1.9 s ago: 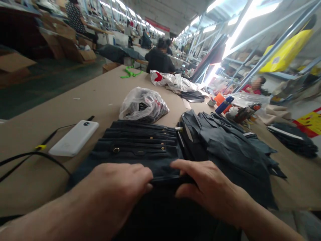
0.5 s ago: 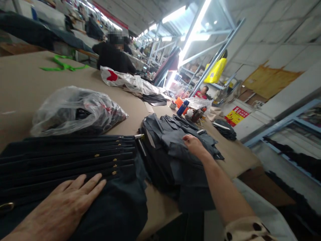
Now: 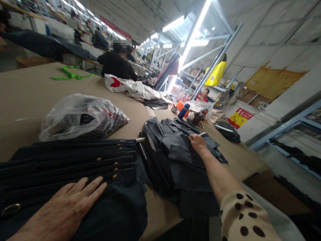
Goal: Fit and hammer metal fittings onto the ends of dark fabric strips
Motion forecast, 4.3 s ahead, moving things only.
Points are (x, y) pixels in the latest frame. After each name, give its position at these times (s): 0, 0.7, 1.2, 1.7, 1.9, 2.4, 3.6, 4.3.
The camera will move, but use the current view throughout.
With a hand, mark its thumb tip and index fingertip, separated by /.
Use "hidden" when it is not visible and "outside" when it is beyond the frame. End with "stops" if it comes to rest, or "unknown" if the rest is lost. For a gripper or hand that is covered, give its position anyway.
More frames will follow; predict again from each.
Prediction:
dark fabric bag panel: (191, 156) (186, 174) (187, 178) outside outside outside (85, 221) (85, 221)
dark fabric bag panel: hidden hidden hidden (186, 167) (186, 167) (186, 167) (198, 186) (194, 171)
left hand: (81, 201)/(107, 187) (87, 193)/(109, 181) (88, 196)/(106, 182) outside (30, 212)/(15, 228) (58, 190)/(47, 194) (85, 198)/(109, 187) (88, 196)/(110, 188)
right hand: (190, 138)/(189, 139) (195, 156)/(191, 156) (191, 153)/(191, 154) (124, 234)/(118, 221) (120, 195)/(123, 197) (119, 173)/(125, 176) (194, 162)/(192, 163) (193, 142)/(190, 143)

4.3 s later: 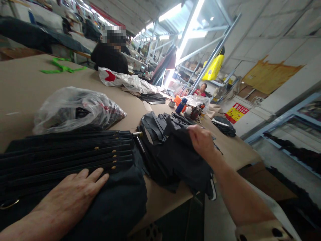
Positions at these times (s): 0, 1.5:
left hand: (87, 184)/(109, 178) (3, 230)/outside
right hand: (189, 133)/(186, 134) (114, 201)/(111, 189)

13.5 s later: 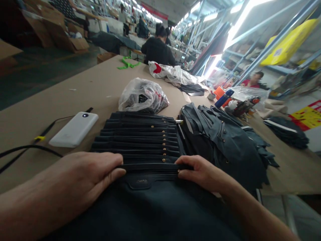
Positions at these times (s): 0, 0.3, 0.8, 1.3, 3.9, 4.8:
dark fabric bag panel: (143, 208) (136, 204) (141, 184) (151, 182) hidden hidden
dark fabric bag panel: (235, 149) (235, 149) (235, 149) (234, 157) (163, 194) hidden
dark fabric bag panel: hidden hidden hidden hidden (241, 153) (205, 128)
left hand: (124, 168)/(114, 176) (127, 162)/(124, 166) (147, 174)/(160, 174) (146, 175)/(161, 174) (149, 189)/(161, 183) (163, 168)/(194, 147)
right hand: (179, 175)/(175, 170) (171, 165)/(175, 170) (173, 160)/(174, 162) (223, 131)/(217, 130) (208, 145)/(205, 145) (238, 131)/(235, 126)

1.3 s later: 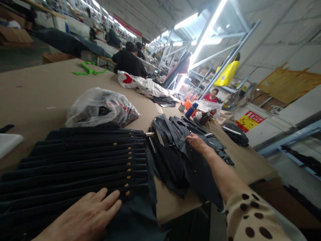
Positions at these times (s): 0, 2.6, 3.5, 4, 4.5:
dark fabric bag panel: (201, 166) (124, 235) hidden hidden hidden
dark fabric bag panel: hidden (204, 162) (165, 146) outside outside
left hand: (98, 216)/(123, 206) (103, 235)/(123, 219) (91, 222)/(128, 186) outside (81, 234)/(105, 220)
right hand: (191, 141)/(186, 140) (177, 158)/(174, 159) (191, 147)/(190, 143) (140, 230)/(143, 235) (139, 209)/(144, 215)

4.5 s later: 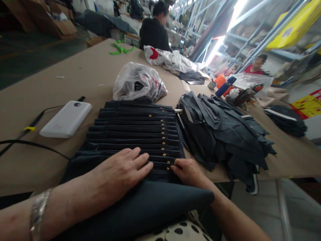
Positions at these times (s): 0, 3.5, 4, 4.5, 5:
handful of dark pull tabs with metal fittings: hidden (132, 78) (147, 89) (154, 87) (153, 94)
small pull tab with metal fitting: hidden hidden (151, 91) (159, 86) (160, 92)
left hand: (137, 170)/(150, 166) (141, 75)/(138, 79) (152, 79)/(149, 83) (159, 76)/(157, 79) (162, 90)/(159, 91)
right hand: (172, 167)/(176, 172) (167, 133)/(165, 136) (150, 90)/(153, 94) (160, 84)/(162, 89) (162, 94)/(163, 94)

